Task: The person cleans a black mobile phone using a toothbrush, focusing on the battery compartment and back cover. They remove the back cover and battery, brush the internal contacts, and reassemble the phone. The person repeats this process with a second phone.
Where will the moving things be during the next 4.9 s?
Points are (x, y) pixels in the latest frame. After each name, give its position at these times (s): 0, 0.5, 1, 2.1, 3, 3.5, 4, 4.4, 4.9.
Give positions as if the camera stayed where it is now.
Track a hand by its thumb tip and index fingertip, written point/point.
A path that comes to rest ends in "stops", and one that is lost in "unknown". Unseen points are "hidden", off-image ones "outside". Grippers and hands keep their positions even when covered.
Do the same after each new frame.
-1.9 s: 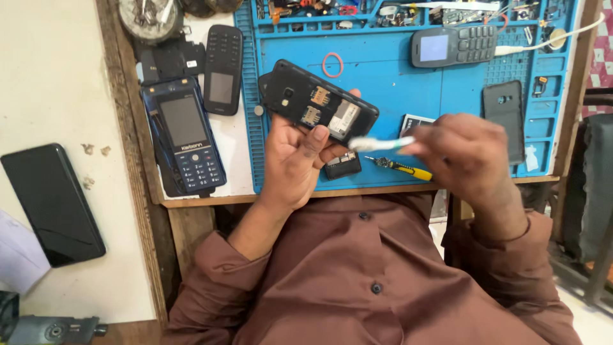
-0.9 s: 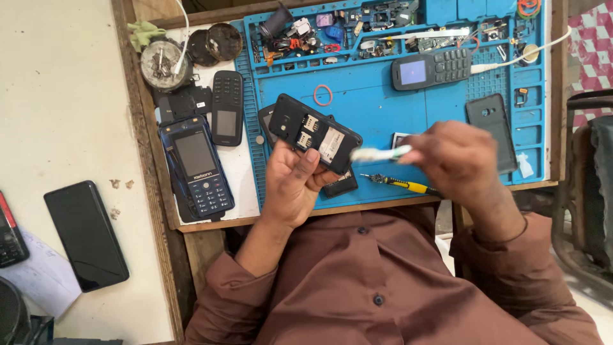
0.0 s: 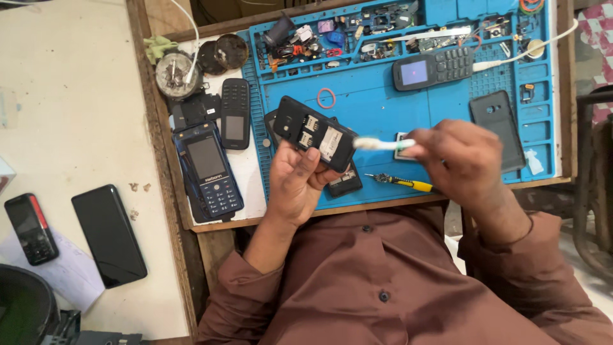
black keypad phone without back cover: (315, 133) (317, 134) (319, 132) (332, 137) (321, 133) stops
green and white toothbrush: (412, 145) (417, 135) (396, 157) (454, 107) (418, 141) (419, 138) (416, 145) (417, 143) (423, 143)
left hand: (313, 150)/(316, 129) (312, 148)/(316, 124) (317, 146)/(318, 119) (333, 154)/(325, 123) (323, 151)/(318, 121) stops
right hand: (400, 156)/(410, 143) (410, 139)/(417, 127) (397, 166)/(401, 151) (442, 118)/(452, 121) (414, 151)/(418, 138) (414, 148)/(415, 136) (414, 153)/(415, 139) (415, 151)/(418, 139) (420, 149)/(421, 138)

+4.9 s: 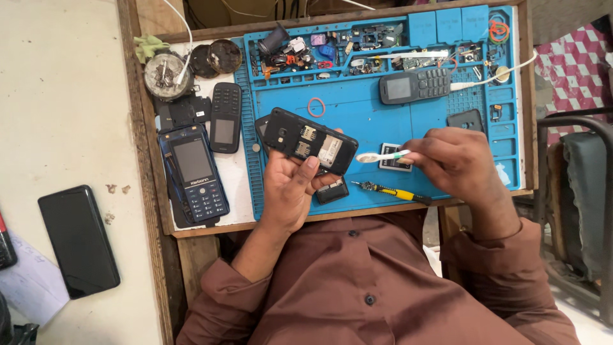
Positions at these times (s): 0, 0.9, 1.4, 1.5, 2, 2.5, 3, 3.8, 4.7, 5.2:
black keypad phone without back cover: (310, 141) (314, 140) (319, 149) (321, 148) (342, 174) (364, 191) (368, 204) (361, 196) stops
green and white toothbrush: (407, 153) (390, 166) (395, 136) (390, 134) stops
left hand: (313, 157)/(308, 129) (316, 157)/(309, 131) (322, 165)/(315, 125) (322, 167)/(317, 127) (330, 185)/(341, 140) (358, 214)/(358, 172) (377, 242)/(358, 166) (346, 212)/(342, 160) (331, 206)/(336, 162) (327, 200)/(335, 161)
right hand: (405, 159)/(406, 148) (394, 162)/(399, 159) (395, 142)/(396, 129) (389, 141)/(388, 125) (370, 197)/(366, 149) (373, 205)/(369, 171) (377, 212)/(356, 184) (379, 206)/(359, 180) (374, 204)/(367, 181) (374, 205)/(365, 179)

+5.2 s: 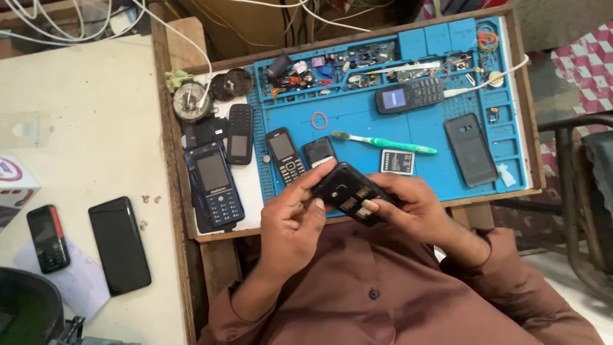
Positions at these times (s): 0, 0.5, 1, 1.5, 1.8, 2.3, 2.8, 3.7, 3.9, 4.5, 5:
black keypad phone without back cover: (354, 194) (360, 188) (350, 189) (336, 183) (335, 175) (348, 165) (346, 165) (332, 164) (331, 164) (329, 169) (337, 168)
left hand: (322, 198)/(328, 163) (338, 196)/(330, 148) (343, 201)/(324, 141) (323, 185)/(316, 140) (330, 193)/(334, 151) (345, 218)/(347, 164) (341, 215)/(344, 160) (335, 209)/(333, 157) (335, 207)/(333, 159) (325, 186)/(334, 170) (336, 189)/(346, 167)
right hand: (372, 205)/(362, 182) (382, 191)/(363, 161) (375, 197)/(353, 158) (370, 215)/(340, 191) (366, 214)/(350, 197) (373, 205)/(376, 144) (384, 183)/(363, 153) (378, 195)/(355, 165) (375, 197)/(354, 166) (373, 202)/(351, 170) (377, 196)/(357, 157)

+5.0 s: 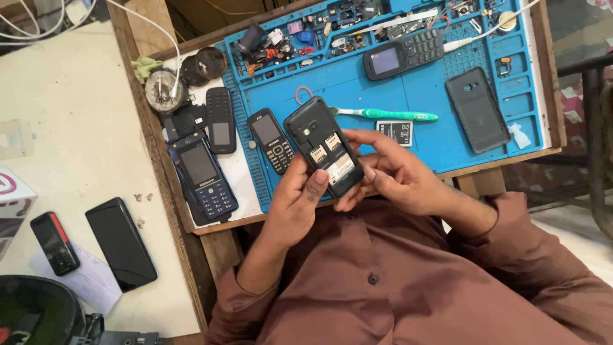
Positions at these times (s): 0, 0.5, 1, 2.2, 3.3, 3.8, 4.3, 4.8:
black keypad phone without back cover: (324, 148) (310, 151) (319, 158) (314, 153) stops
left hand: (322, 173)/(334, 145) (324, 177)/(317, 134) (322, 163)/(316, 147) (330, 183)/(317, 144) (335, 175)/(301, 127) stops
right hand: (369, 174)/(345, 133) (355, 193)/(333, 156) (350, 198)/(341, 185) (357, 200)/(345, 181) (354, 197)/(344, 176) (356, 198)/(345, 177) (352, 197)/(343, 177) (356, 192)/(344, 176)

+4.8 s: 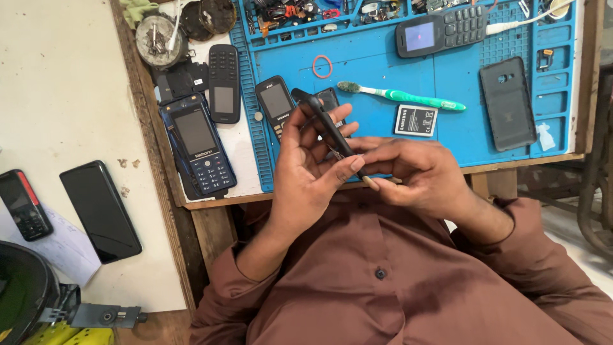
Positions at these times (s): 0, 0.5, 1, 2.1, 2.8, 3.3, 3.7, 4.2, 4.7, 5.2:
left hand: (358, 161)/(317, 103) (352, 150)/(315, 114) (340, 144)/(327, 109) (345, 161)/(303, 83) (355, 165)/(308, 87) (358, 162)/(308, 88) (358, 165)/(311, 91) (357, 164)/(309, 89) (358, 157)/(311, 91) (354, 158)/(310, 90)
right hand: (373, 181)/(362, 161) (369, 184)/(356, 163) (368, 176)/(355, 154) (359, 196)/(349, 159) (365, 194)/(349, 151) (362, 193)/(352, 142) (361, 193)/(352, 140) (366, 195)/(356, 131) (362, 195)/(350, 135) (361, 194)/(353, 133)

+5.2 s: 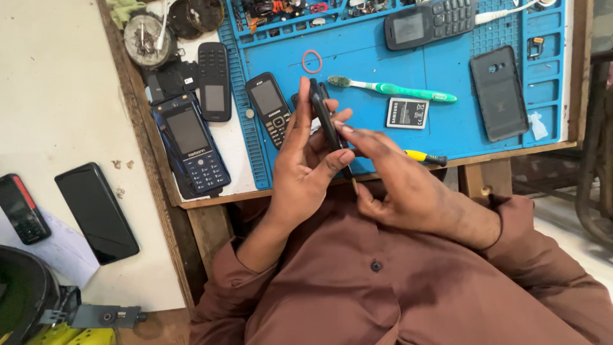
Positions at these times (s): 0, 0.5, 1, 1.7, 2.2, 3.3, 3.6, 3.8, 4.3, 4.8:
black keypad phone without back cover: (330, 128) (329, 128) (330, 127) (327, 125) (317, 121) (325, 123) (327, 123) (326, 123) (330, 126) (331, 127)
left hand: (349, 152)/(303, 85) (349, 159)/(299, 80) (351, 171)/(298, 75) (350, 165)/(295, 72) (340, 156)/(284, 70) (350, 157)/(290, 71) (352, 157)/(290, 73) (354, 158)/(289, 74) (357, 162)/(296, 77) (354, 160)/(295, 78)
right hand: (357, 189)/(346, 127) (357, 187)/(357, 134) (359, 186)/(371, 144) (370, 152)/(370, 102) (364, 167)/(359, 116) (365, 175)/(361, 119) (368, 174)/(360, 116) (367, 175)/(359, 117) (366, 174)/(356, 117) (366, 175)/(350, 120)

